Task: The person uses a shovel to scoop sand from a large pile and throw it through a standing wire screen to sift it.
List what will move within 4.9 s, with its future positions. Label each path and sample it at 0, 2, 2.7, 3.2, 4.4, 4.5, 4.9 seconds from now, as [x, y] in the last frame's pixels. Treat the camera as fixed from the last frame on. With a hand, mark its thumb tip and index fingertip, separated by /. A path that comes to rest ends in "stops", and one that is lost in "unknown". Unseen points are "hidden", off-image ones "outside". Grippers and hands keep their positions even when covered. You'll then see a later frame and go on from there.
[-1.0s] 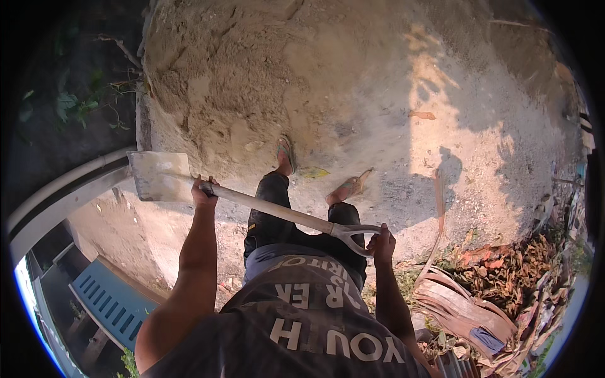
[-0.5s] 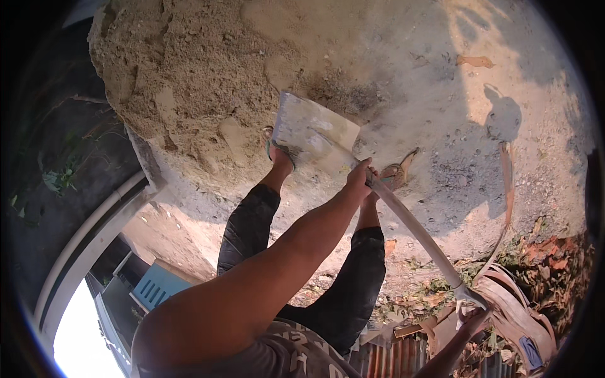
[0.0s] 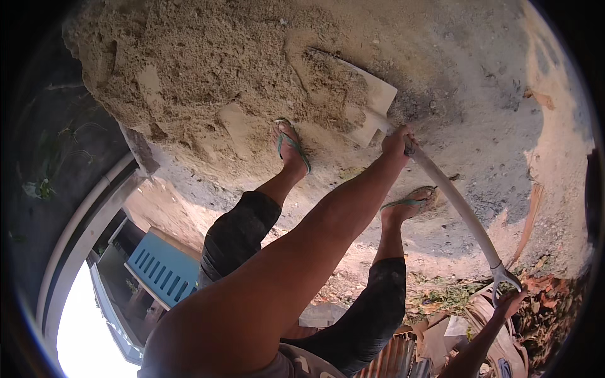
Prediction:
square-bladed shovel with D-handle: [430, 169] hidden hidden [21, 200] [533, 100] [493, 60] [330, 8]

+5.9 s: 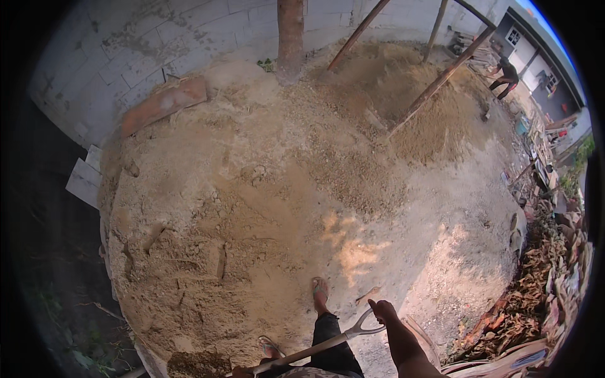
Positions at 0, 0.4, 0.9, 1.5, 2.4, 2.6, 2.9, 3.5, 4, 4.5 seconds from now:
square-bladed shovel with D-handle: [282, 362] [284, 231] [311, 138] [228, 362] [292, 359] [331, 340] [347, 320] [330, 349] [242, 344] [281, 365]
left hand: [236, 341]/[240, 344] [280, 175]/[267, 177] [310, 73]/[298, 75] [194, 326]/[198, 329] [253, 355]/[256, 356] [301, 331]/[303, 333] [319, 319]/[321, 320] [301, 334]/[302, 336] [225, 337]/[225, 339] [252, 360]/[254, 361]
right hand: [370, 302]/[377, 314] [373, 304]/[363, 318] [369, 271]/[356, 281] [327, 320]/[338, 320] [392, 322]/[392, 331] [440, 318]/[441, 328] [458, 297]/[461, 307] [390, 340]/[391, 347] [318, 331]/[319, 336] [365, 333]/[369, 339]

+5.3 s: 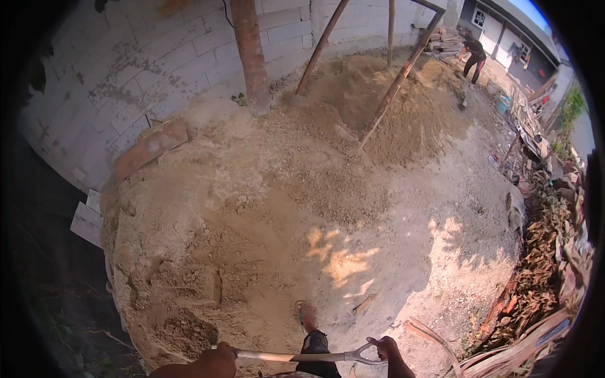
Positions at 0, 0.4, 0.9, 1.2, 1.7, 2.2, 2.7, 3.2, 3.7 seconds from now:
square-bladed shovel with D-handle: [269, 357] [285, 144] [234, 274] [233, 322] [201, 343] [276, 318] [276, 284] [245, 301] [263, 342]
left hand: [235, 293]/[235, 297] [275, 90]/[262, 97] [207, 230]/[209, 238] [184, 287]/[189, 293] [165, 340]/[169, 342] [245, 313]/[247, 316] [251, 279]/[253, 281] [221, 299]/[222, 302] [223, 329]/[226, 332]
right hand: [367, 340]/[378, 349] [332, 273]/[320, 288] [339, 311]/[349, 321] [294, 291]/[313, 291] [277, 290]/[287, 300] [382, 277]/[384, 286] [368, 249]/[368, 258] [327, 263]/[328, 273] [344, 281]/[354, 293]

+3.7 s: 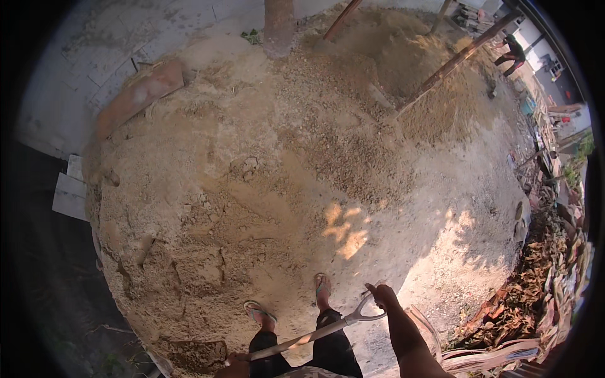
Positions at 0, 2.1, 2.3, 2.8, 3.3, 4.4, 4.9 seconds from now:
square-bladed shovel with D-handle: [279, 349] [242, 340] [285, 307] [220, 240] [214, 280] [321, 85] [254, 171]
left hand: [229, 326]/[232, 329] [201, 332]/[204, 334] [243, 296]/[246, 299] [199, 237]/[202, 239] [189, 273]/[191, 275] outside [208, 118]/[207, 124]
right hand: [369, 285]/[378, 299] [365, 290]/[367, 300] [414, 272]/[416, 287] [314, 200]/[319, 215] [310, 250]/[311, 259] [369, 246]/[355, 266] [386, 245]/[385, 266]

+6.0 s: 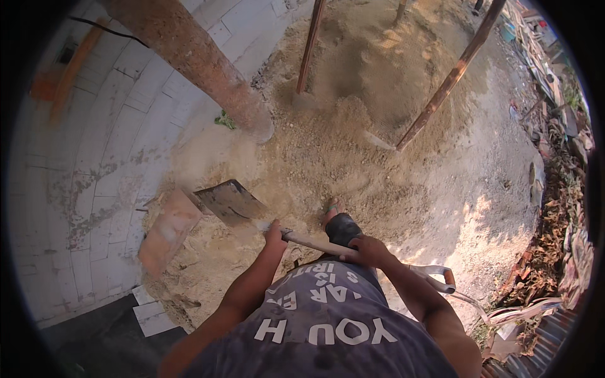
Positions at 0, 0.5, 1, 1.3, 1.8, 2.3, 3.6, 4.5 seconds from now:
square-bladed shovel with D-handle: [317, 245] [346, 167] [294, 161] [288, 167] [313, 206] [309, 189] [298, 192] [311, 164]
left hand: [277, 219]/[277, 223] [345, 133]/[342, 135] [306, 116]/[302, 118] [304, 141]/[301, 142] [327, 188]/[324, 190] [325, 169]/[322, 170] [312, 180]/[307, 183] [328, 143]/[324, 145]
right hand: [346, 259]/[353, 246] [351, 194]/[356, 196] [337, 292]/[320, 294] [280, 300]/[264, 291] [298, 297]/[285, 292] [290, 268]/[282, 264] [278, 271]/[267, 268] [284, 255]/[276, 250]

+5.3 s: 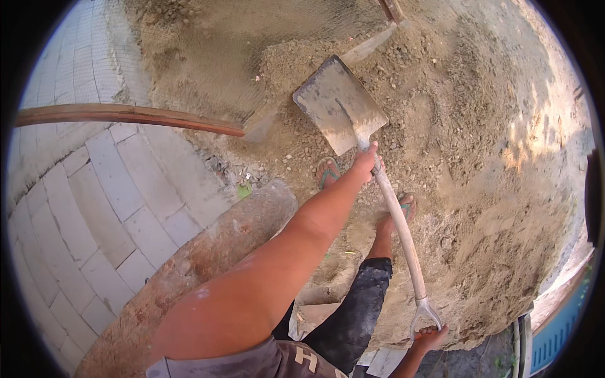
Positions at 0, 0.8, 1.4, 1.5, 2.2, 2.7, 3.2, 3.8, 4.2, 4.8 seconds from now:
square-bladed shovel with D-handle: [389, 195] [373, 168] [222, 114] [147, 120] outside hidden hidden hidden hidden [45, 110]
left hand: [375, 140]/[374, 147] [353, 116]/[353, 123] [172, 23]/[177, 31] [126, 9]/[132, 18] [453, 311]/[448, 300] [414, 333]/[412, 253] unknown
right hand: [452, 322]/[438, 327] [441, 278]/[434, 281] [402, 276]/[384, 284] [386, 311]/[367, 314] unknown

